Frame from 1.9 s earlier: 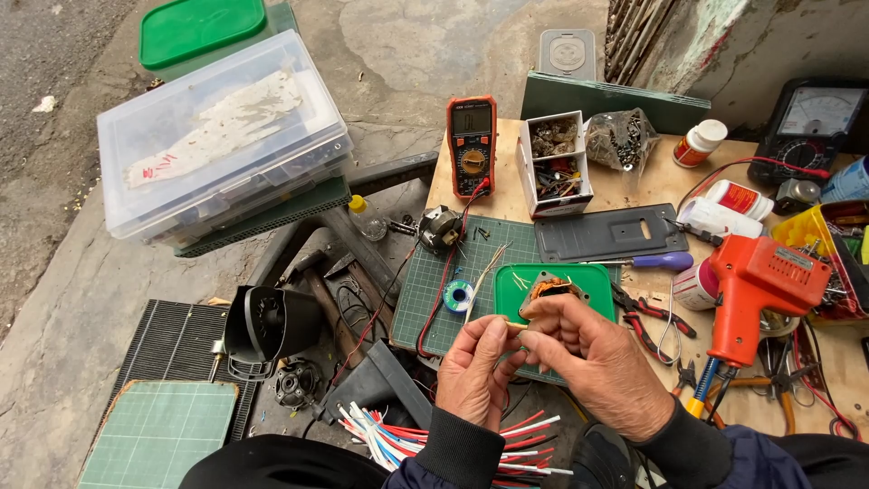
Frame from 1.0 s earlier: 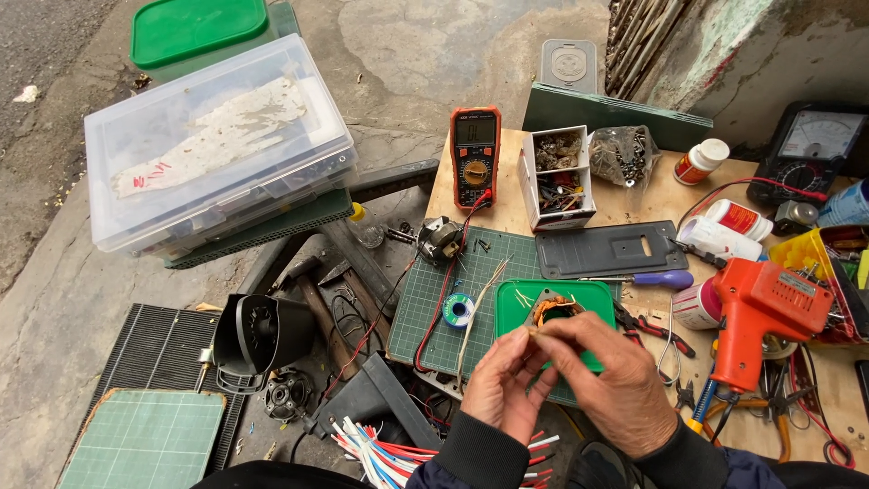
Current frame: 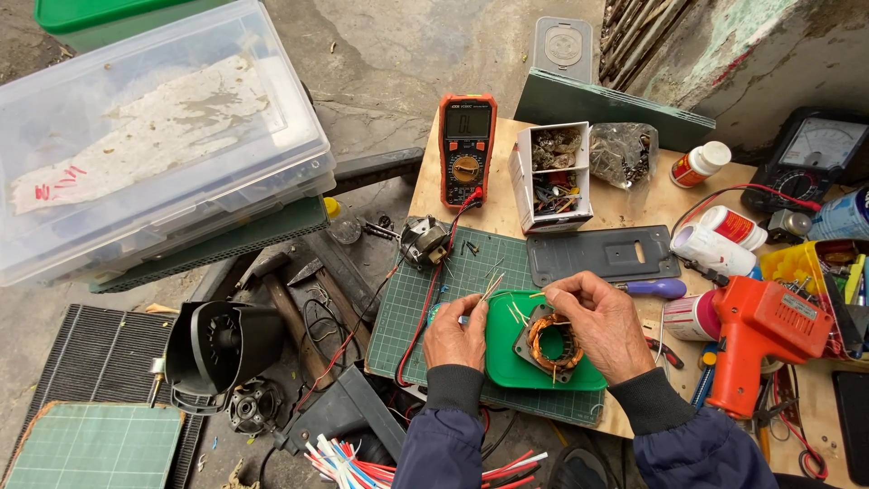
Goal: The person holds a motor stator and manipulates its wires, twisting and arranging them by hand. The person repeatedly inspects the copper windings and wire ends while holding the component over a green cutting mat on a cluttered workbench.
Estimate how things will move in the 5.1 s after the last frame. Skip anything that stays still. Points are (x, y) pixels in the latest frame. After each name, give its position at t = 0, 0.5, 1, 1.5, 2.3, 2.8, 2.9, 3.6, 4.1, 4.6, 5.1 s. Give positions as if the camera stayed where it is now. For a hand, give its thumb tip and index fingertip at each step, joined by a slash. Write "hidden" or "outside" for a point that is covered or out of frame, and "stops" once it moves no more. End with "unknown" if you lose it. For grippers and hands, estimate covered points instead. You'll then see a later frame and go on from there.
grey cable with stripped wire ends: (478, 310) (496, 320) (507, 321) stops
left hand: (483, 306)/(478, 299) (502, 316)/(500, 315) (512, 320)/(510, 318) stops
right hand: (547, 292)/(546, 293) (560, 289)/(567, 295) (565, 279)/(569, 285) (564, 281)/(566, 288) stops

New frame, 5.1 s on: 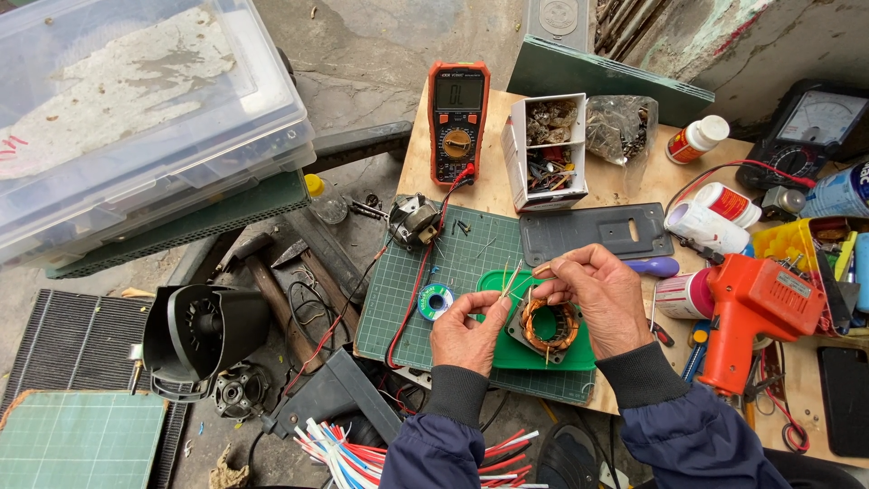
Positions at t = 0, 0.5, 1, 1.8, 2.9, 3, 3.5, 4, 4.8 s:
small yellow insulating sleeve: (542, 270) (540, 274) (538, 273) (533, 274) (528, 283) (528, 283) (528, 277) (526, 279) (529, 286)
left hand: (508, 304)/(497, 298) (508, 304)/(497, 297) (507, 304)/(496, 297) (521, 291)/(511, 289) (526, 291)/(516, 287) (526, 291)/(516, 288) (519, 291)/(510, 288) (518, 292)/(509, 288) (528, 295)/(517, 291)
right hand: (553, 262)/(556, 265) (547, 266)/(550, 267) (543, 270)/(546, 261) (539, 271)/(537, 257) (534, 279)/(530, 260) (534, 279)/(531, 259) (546, 264)/(538, 263) (538, 272)/(535, 268) (536, 278)/(540, 254)

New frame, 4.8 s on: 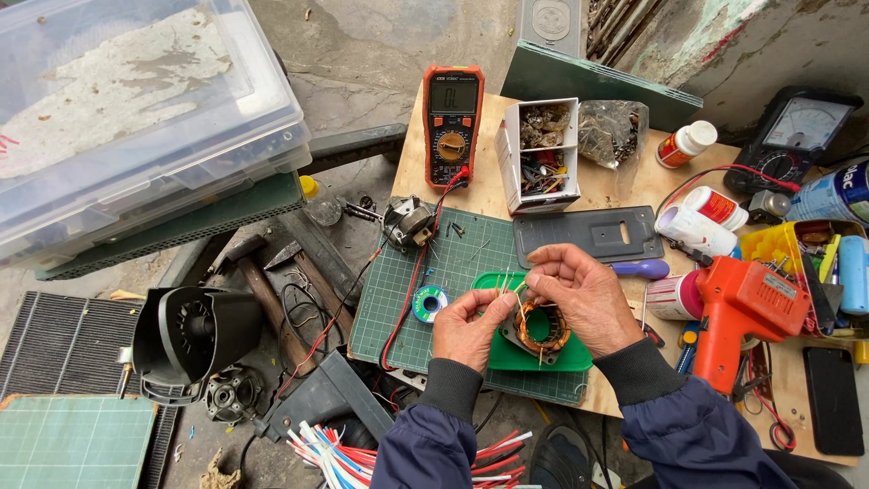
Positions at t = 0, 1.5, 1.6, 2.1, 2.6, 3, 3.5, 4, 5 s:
grey cable with stripped wire ends: (500, 296) (495, 297) (495, 297) (494, 298) (489, 354) stops
right hand: (529, 279)/(532, 255) (534, 283)/(540, 253) (534, 283)/(540, 258) (530, 287)/(538, 254) (530, 284)/(537, 254) (529, 296)/(529, 291) (511, 305)/(509, 303) (513, 309)/(510, 307) (523, 285)/(520, 286)

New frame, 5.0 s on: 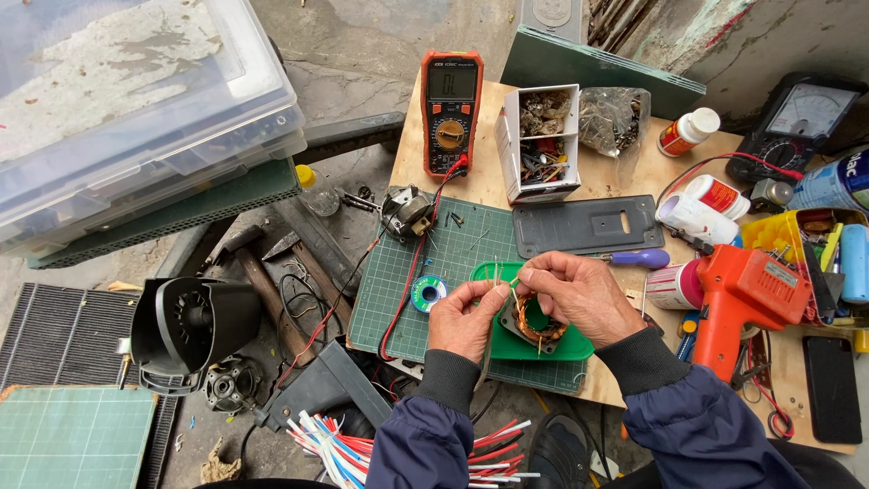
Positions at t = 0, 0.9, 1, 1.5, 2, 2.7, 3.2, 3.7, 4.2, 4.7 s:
grey cable with stripped wire ends: (489, 346) (491, 346) (491, 346) (495, 345) (495, 347) (491, 347) (490, 348) (490, 350) (489, 351) (486, 305)
left hand: (511, 288)/(503, 284) (505, 286)/(499, 282) (506, 285)/(500, 282) (505, 286)/(500, 284) (503, 286)/(501, 283) (505, 289)/(498, 286) (504, 288)/(497, 284) (503, 289)/(497, 285) (506, 291)/(499, 286) (484, 312)/(478, 304)
right hand: (522, 274)/(519, 275) (534, 273)/(528, 266) (534, 275)/(527, 267) (522, 283)/(517, 272) (522, 288)/(515, 276) (528, 272)/(525, 272) (533, 273)/(529, 270) (533, 272)/(527, 272) (533, 273)/(529, 276) (536, 284)/(530, 286)

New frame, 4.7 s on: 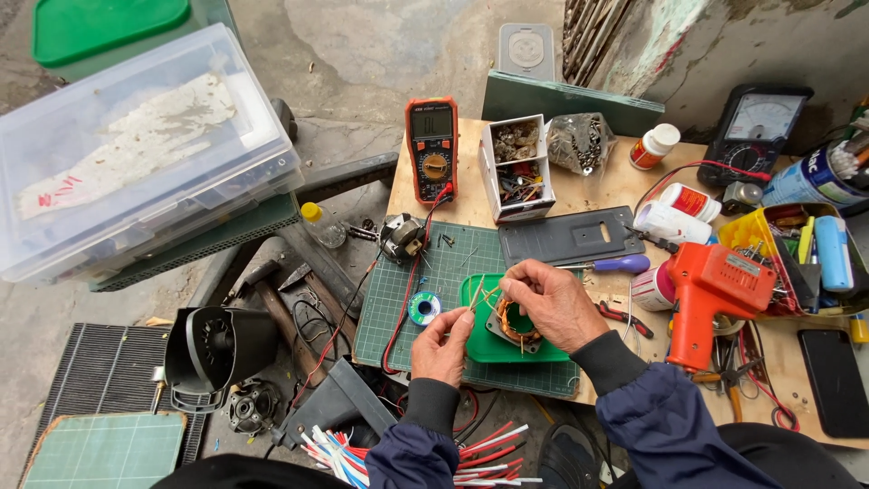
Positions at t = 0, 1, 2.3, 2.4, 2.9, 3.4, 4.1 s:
grey cable with stripped wire ends: (471, 310) (482, 375) (499, 388) (500, 389) (495, 385) (493, 388) (489, 391)
left hand: (469, 316)/(465, 310) (483, 330)/(479, 323) (489, 328)/(488, 321) (488, 328)/(488, 321) (489, 328)/(485, 322) (483, 317)/(478, 310) (479, 307)/(477, 309)
right hand: (508, 284)/(504, 287) (568, 316)/(562, 322) (496, 464)/(504, 449) (520, 425)/(523, 431) (555, 358)/(553, 302) (528, 361)/(543, 320) (533, 365)/(534, 341)

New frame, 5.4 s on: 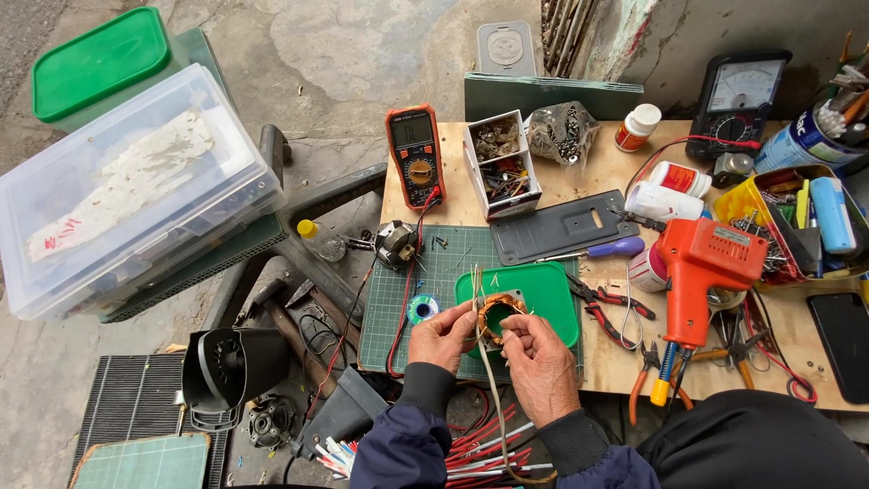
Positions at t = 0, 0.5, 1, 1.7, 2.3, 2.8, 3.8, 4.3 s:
right hand: (508, 334)/(502, 330) (510, 335)/(503, 329) (517, 269)/(517, 265) (480, 270)/(481, 275) (501, 276)/(496, 278) (502, 274)/(493, 274) (519, 358)/(516, 282) (513, 368)/(515, 281)

